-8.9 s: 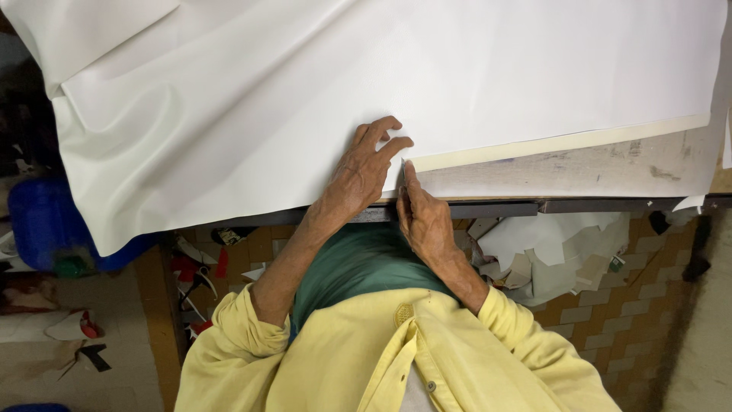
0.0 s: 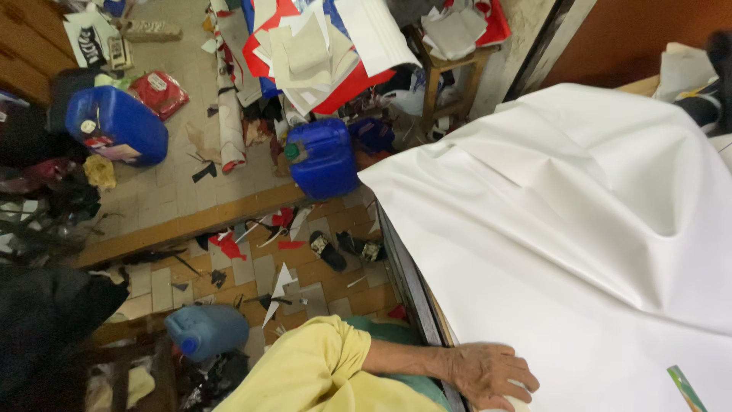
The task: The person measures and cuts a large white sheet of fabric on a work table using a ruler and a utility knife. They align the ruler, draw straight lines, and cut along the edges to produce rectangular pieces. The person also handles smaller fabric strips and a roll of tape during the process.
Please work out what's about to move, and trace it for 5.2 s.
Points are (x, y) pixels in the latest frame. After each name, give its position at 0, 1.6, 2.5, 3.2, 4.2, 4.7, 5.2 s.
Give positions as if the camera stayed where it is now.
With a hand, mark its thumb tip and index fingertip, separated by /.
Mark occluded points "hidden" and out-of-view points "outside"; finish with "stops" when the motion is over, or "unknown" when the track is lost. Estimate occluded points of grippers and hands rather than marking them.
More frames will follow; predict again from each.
left hand: (511, 411)/(526, 401) (568, 308)/(556, 248) outside outside outside outside outside

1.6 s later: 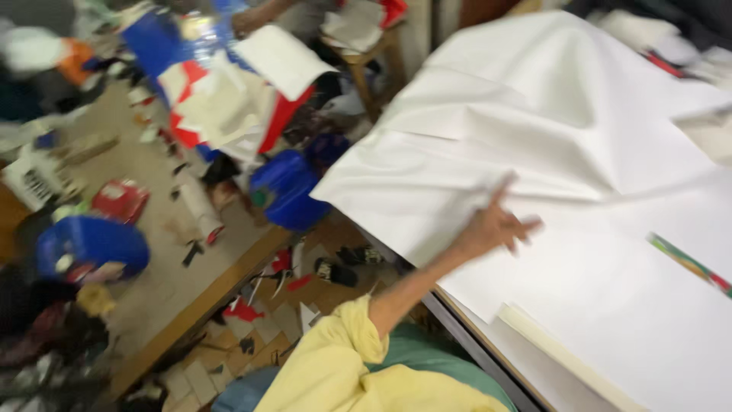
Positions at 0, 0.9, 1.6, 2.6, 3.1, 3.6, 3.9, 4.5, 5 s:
narrow cream fabric strip: (572, 360) outside (716, 411) outside outside outside outside outside outside
left hand: (536, 228)/(507, 179) outside outside outside outside outside outside outside outside
right hand: (633, 368)/(646, 377) outside outside outside outside outside outside outside outside

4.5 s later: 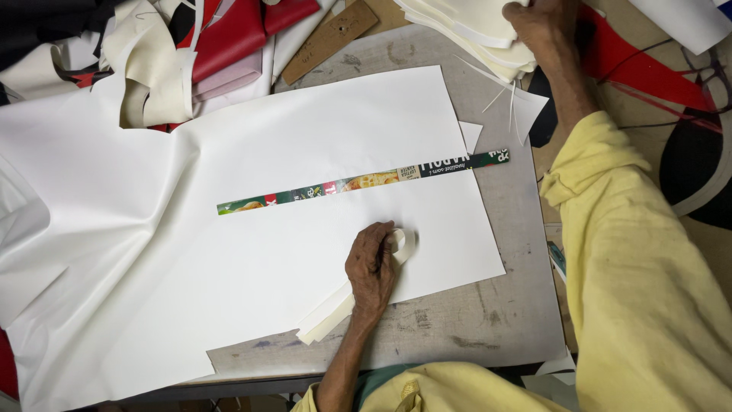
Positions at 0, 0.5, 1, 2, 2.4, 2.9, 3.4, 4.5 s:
narrow cream fabric strip: (347, 296) (368, 279) stops
wide curved cream fabric bands: (475, 17) (489, 72) (483, 90) (240, 285) (309, 228) (295, 243) (293, 244) (223, 295)
left hand: (389, 237)/(390, 227) (401, 211)/(351, 166) (397, 95)/(388, 61) (87, 363)/(58, 364) (214, 307)/(208, 294) (196, 306)/(162, 299) (183, 306)/(174, 302) (199, 313)/(165, 303)
right hand: outside/(518, 2) (524, 41)/(527, 19) (563, 73)/outside (362, 225)/(364, 209) (419, 143)/(426, 124) (451, 132)/(468, 109) (435, 122)/(438, 116) (287, 239)/(292, 219)

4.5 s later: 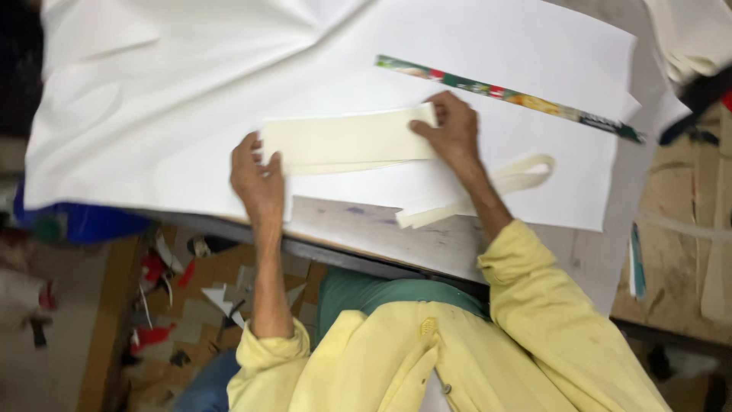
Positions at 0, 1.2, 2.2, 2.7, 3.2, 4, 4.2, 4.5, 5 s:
wide curved cream fabric bands: (349, 141) (675, 256) (704, 187) stops
folded cream fabric bands with pen mark: (692, 40) (692, 40) outside outside outside outside stops
smudged folded cream fabric bundle: hidden hidden hidden outside outside outside outside outside (677, 256)
left hand: (281, 157)/(255, 130) (606, 216)/(635, 201) (583, 65)/outside (470, 8)/outside unknown
right hand: (408, 125)/(423, 108) (682, 306)/(719, 323) outside/(729, 16) outside outside outside outside (711, 347)/outside (685, 267)/(723, 260)

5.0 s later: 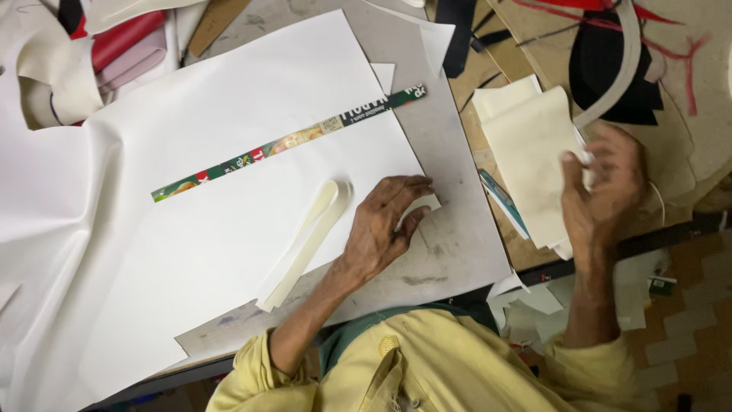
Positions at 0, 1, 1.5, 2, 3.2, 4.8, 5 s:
narrow cream fabric strip: (303, 244) (303, 244) (303, 244) (303, 244) (315, 236) (320, 206) (285, 193)
smudged folded cream fabric bundle: (538, 169) (390, 101) stops
right hand: (565, 166)/(596, 137) outside unknown

